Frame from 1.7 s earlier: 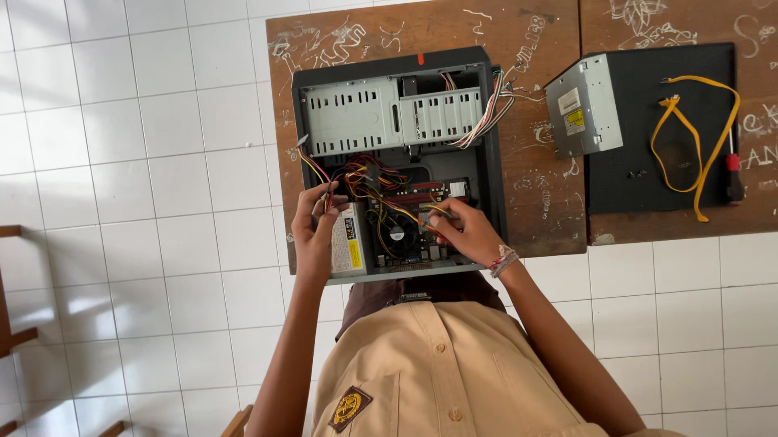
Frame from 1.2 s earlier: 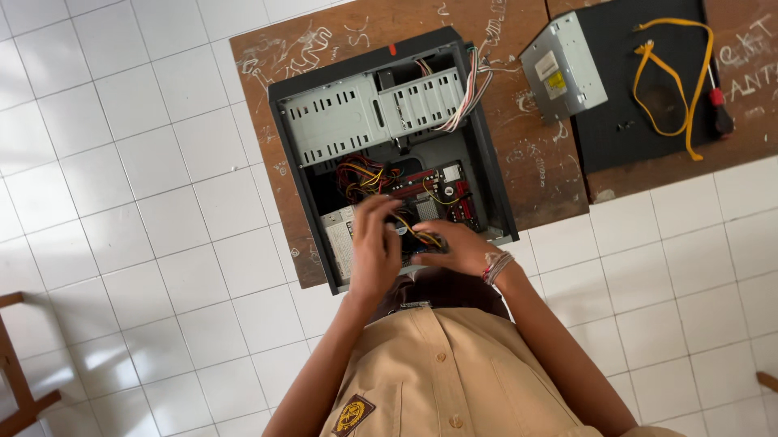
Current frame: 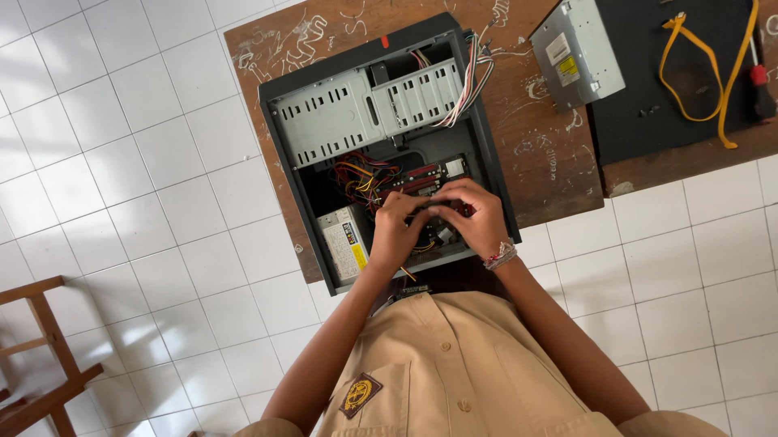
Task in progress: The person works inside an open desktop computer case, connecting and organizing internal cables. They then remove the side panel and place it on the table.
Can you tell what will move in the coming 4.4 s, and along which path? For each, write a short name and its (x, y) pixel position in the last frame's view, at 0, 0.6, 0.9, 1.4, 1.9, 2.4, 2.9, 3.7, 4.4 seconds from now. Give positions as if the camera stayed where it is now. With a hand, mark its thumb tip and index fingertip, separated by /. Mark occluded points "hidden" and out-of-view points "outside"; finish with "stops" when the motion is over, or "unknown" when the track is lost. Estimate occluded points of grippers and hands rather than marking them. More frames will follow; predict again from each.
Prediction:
red, yellow and black power cable bundle: (368, 186) (366, 180) (365, 183) (399, 193) (396, 192) (395, 193) (395, 195) (393, 191) (371, 186)
left hand: (433, 206)/(435, 195) (410, 191)/(415, 178) (410, 186)/(413, 167) (402, 150)/(397, 116) (403, 148)/(400, 124) (401, 150)/(400, 126) (401, 149)/(400, 126) (396, 156)/(399, 127) (343, 196)/(345, 190)
right hand: (431, 204)/(431, 197) (421, 175)/(432, 175) (409, 171)/(418, 163) (404, 158)/(407, 157) (401, 157)/(404, 155) (404, 155)/(405, 153) (397, 166)/(406, 162) (420, 173)/(429, 166) (446, 176)/(444, 175)

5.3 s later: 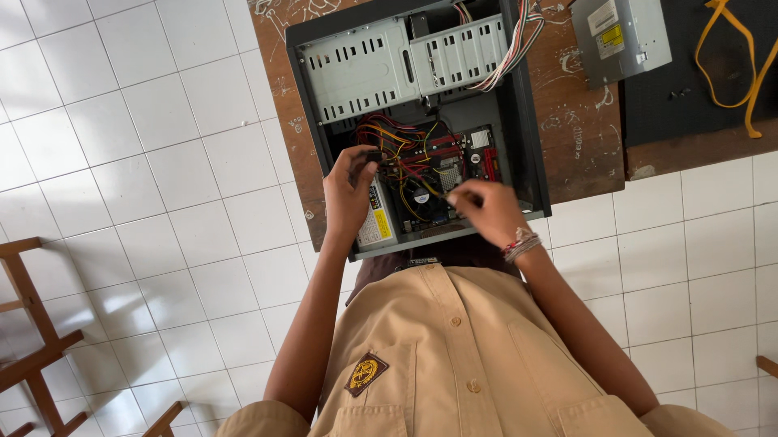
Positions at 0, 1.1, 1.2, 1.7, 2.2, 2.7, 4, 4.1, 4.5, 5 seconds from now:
red, yellow and black power cable bundle: (394, 148) (412, 144) (413, 141) (392, 133) (423, 139) (391, 145) (417, 152) (394, 138) (394, 143) (397, 146)
left hand: (369, 161)/(371, 145) (407, 135)/(417, 114) (418, 138)/(428, 118) (432, 151)/(431, 144) (424, 144)/(427, 134) (311, 151)/(306, 139) (453, 195)/(412, 113) (449, 179)/(444, 157) (410, 162)/(421, 167) (429, 198)/(429, 189)
right hand: (448, 205)/(446, 204) (453, 214)/(453, 206) (452, 214)/(453, 206) (453, 210)/(458, 206) (453, 210)/(456, 207) (485, 159)/(479, 168) (499, 122)/(494, 145) (480, 142)/(470, 162) (453, 209)/(451, 204) (465, 184)/(459, 183)

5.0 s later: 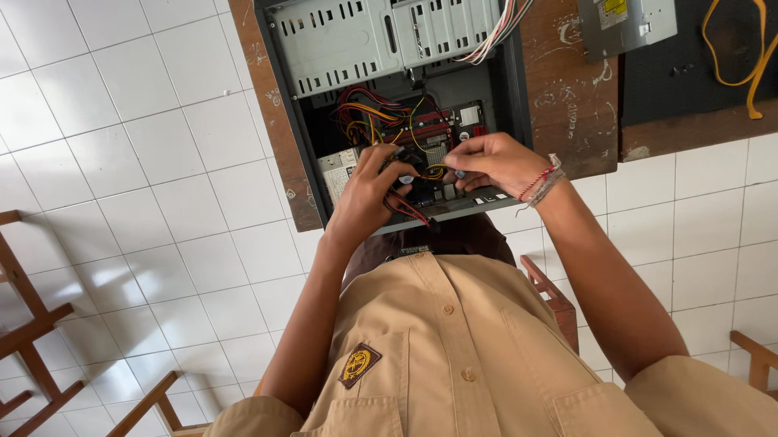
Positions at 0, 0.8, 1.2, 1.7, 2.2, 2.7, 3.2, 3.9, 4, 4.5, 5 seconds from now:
red, yellow and black power cable bundle: (379, 124) (383, 118) (382, 117) (384, 117) (385, 116) (377, 111) (411, 129) stops
left hand: (412, 182)/(412, 172) (385, 172)/(404, 153) (399, 180)/(412, 173) (438, 155)/(443, 138) (436, 151)/(435, 133) (414, 138)/(433, 122) (412, 84)/(422, 51) stops
right hand: (451, 166)/(445, 165) (489, 130)/(479, 128) (484, 133)/(478, 118) (447, 108)/(444, 104) (425, 114)/(436, 98) (428, 102)/(428, 95) (426, 99)/(426, 90) stops

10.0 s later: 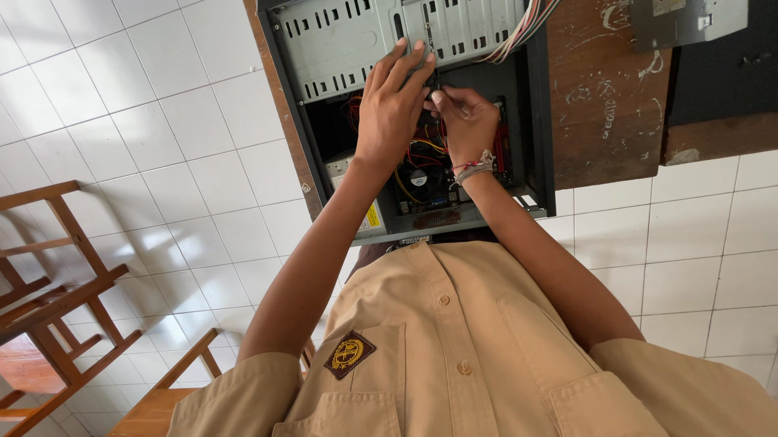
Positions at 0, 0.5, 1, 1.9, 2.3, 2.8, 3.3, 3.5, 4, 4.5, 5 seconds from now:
red, yellow and black power cable bundle: (419, 136) (421, 136) (420, 138) (422, 136) (422, 136) (422, 135) (422, 134) (422, 135) (384, 112) (381, 119) (389, 134)
left hand: (423, 85)/(432, 58) (424, 84)/(433, 58) (423, 86)/(431, 57) (425, 85)/(433, 57) (425, 85)/(433, 57) (425, 85)/(433, 57) (427, 85)/(433, 57) (426, 84)/(433, 57) (433, 127)/(439, 112) (432, 136)/(434, 125) (427, 172)/(429, 156)
right hand: (434, 94)/(438, 89) (439, 91)/(438, 95) (436, 93)/(438, 95) (450, 94)/(447, 91) (445, 99)/(448, 93) (446, 101)/(447, 91) (448, 99)/(450, 91) (447, 99)/(450, 91) (451, 123)/(450, 118) (446, 133)/(446, 130) (433, 162)/(432, 146)

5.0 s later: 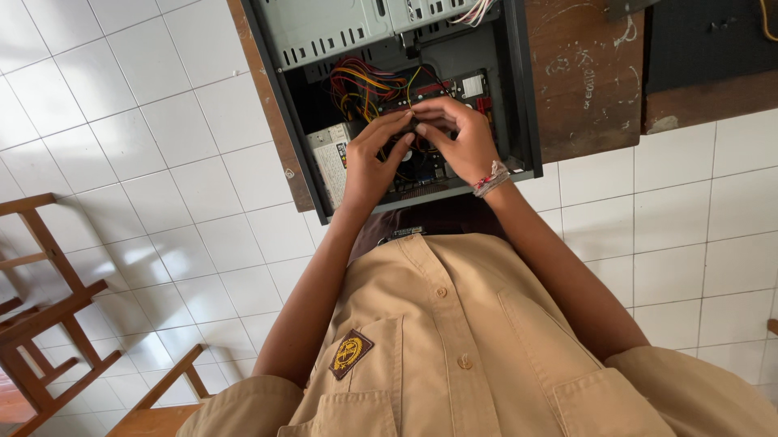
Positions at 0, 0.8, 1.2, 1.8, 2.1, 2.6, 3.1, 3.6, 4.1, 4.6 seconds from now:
red, yellow and black power cable bundle: (370, 92) (381, 95) (379, 114) (382, 122) (385, 126) (373, 91) (371, 92) (366, 87) (361, 101) (365, 93)
left hand: (410, 131)/(411, 113) (430, 150)/(433, 136) (427, 156)/(432, 143) (429, 159)/(432, 139) (376, 149)/(382, 116) (409, 148)/(408, 121) (403, 138)/(400, 123) (388, 141)/(394, 116) (330, 109)/(322, 100) (316, 85)/(311, 77)
right hand: (416, 123)/(414, 105) (439, 145)/(430, 135) (438, 145)/(437, 135) (444, 143)/(444, 135) (495, 131)/(499, 115) (433, 151)/(422, 148) (448, 128)/(455, 112) (414, 154)/(398, 137) (470, 105)/(461, 93) (411, 111)/(407, 120)

